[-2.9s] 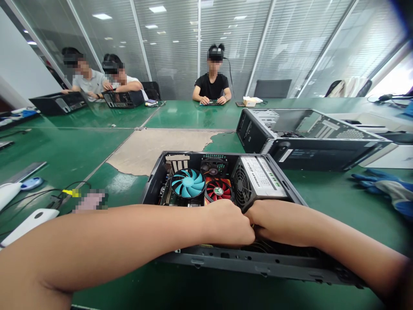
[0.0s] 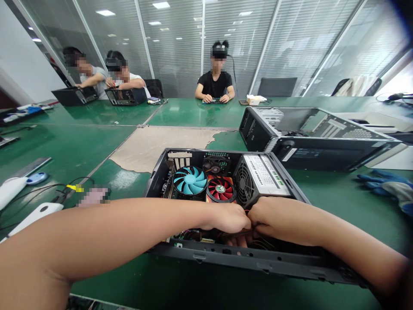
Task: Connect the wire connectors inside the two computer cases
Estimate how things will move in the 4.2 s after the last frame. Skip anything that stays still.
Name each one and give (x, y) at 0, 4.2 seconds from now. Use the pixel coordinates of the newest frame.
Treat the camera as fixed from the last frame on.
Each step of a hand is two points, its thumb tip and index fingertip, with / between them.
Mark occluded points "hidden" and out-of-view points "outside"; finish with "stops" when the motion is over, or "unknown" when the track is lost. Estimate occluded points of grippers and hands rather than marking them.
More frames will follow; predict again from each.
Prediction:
left hand: (249, 233)/(251, 246) (242, 234)/(236, 237)

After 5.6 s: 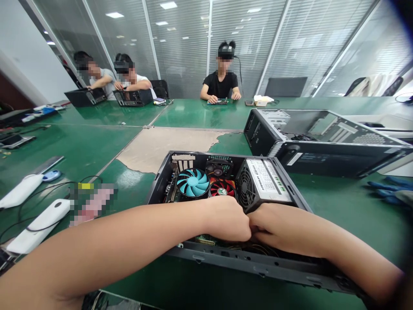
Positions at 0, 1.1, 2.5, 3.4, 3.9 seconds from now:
multicolored power cable bundle: (254, 243) (251, 242) (245, 240) stops
left hand: (237, 231)/(230, 233) (227, 244)/(222, 243) (198, 195)/(202, 192) (201, 200)/(204, 201) unknown
right hand: (259, 230)/(258, 241) (256, 230)/(255, 238) (237, 209)/(244, 216) (204, 168)/(207, 170) (203, 171)/(205, 173)

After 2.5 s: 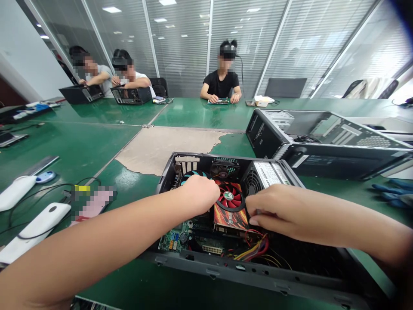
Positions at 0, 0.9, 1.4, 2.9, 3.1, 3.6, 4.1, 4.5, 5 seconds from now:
turquoise CPU cooler fan: (193, 180) (192, 184) hidden (195, 201) (194, 202) (191, 202) (190, 203) (193, 202) (188, 222)
left hand: (205, 200)/(209, 197) (208, 206)/(210, 207) unknown
right hand: (251, 218)/(259, 226) (211, 171)/(213, 173) (208, 174)/(211, 176) (200, 180)/(194, 182) (202, 188)/(198, 189) (194, 180)/(189, 182) (197, 181)/(192, 181) (202, 182)/(197, 183) (197, 181)/(197, 186)

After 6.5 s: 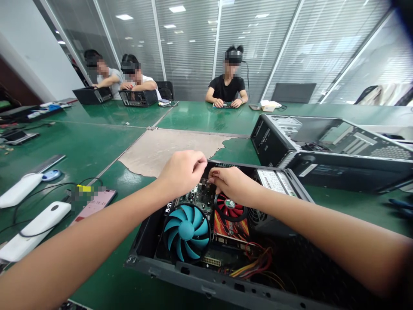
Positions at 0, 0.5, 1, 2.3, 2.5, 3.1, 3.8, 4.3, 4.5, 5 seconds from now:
turquoise CPU cooler fan: (187, 231) (187, 231) (187, 231) (187, 231) (187, 231) (187, 231) (187, 231) (186, 228) (188, 221) (189, 215)
thin wire with small connector: (210, 178) hidden hidden (204, 186) (205, 182) (205, 184) (209, 176) (208, 174) (207, 175) (206, 179)
left hand: (202, 164)/(204, 168) (223, 169)/(224, 165) (213, 165)/(210, 170) (198, 181)/(202, 186) (199, 178)/(204, 185) (201, 183)/(199, 186) (203, 199)/(204, 179) (197, 207)/(203, 213) (194, 197)/(199, 203) (194, 190)/(194, 191)
right hand: (212, 179)/(211, 185) (219, 174)/(218, 181) (210, 176)/(209, 182) (207, 185)/(208, 191) (208, 181)/(212, 190) (209, 184)/(212, 189) (214, 177)/(214, 184) (213, 178)/(215, 184) (212, 179)/(215, 186) (213, 182)/(216, 189)

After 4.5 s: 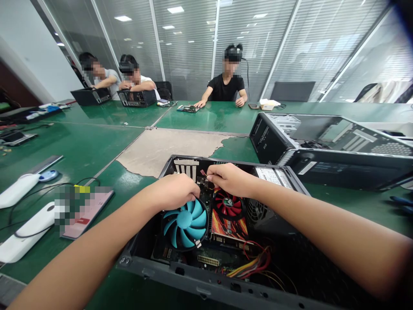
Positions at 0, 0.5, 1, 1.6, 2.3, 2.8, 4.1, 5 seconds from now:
thin wire with small connector: (204, 173) (203, 177) (202, 180) (203, 182) (203, 177) (203, 180) (202, 183) (201, 187)
left hand: (190, 196)/(195, 202) (191, 188)/(191, 190) (197, 181)/(199, 182) (201, 180)/(194, 187) (200, 179)/(201, 177) (202, 180)/(197, 181) (202, 183)/(195, 188) (201, 187)/(195, 196)
right hand: (209, 177)/(212, 184) (210, 180)/(213, 187) (209, 184)/(209, 191) (207, 181)/(209, 188) (208, 179)/(208, 184) (209, 182)/(209, 188) (204, 186)/(205, 192) (204, 190)/(204, 194)

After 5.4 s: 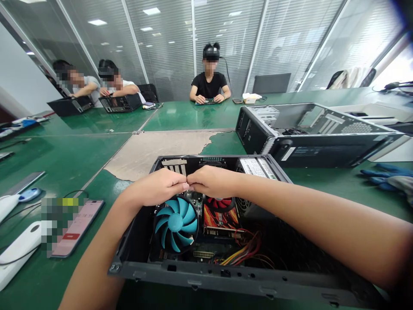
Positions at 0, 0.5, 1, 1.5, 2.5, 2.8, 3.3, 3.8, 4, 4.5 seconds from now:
left hand: (188, 185)/(176, 195) (188, 186)/(174, 195) (188, 189)/(177, 194) (184, 192)/(183, 191) (185, 186)/(178, 190) (186, 182)/(178, 192) (184, 183)/(182, 182) (182, 179)/(179, 184) (184, 179)/(175, 188) (185, 179)/(174, 190)

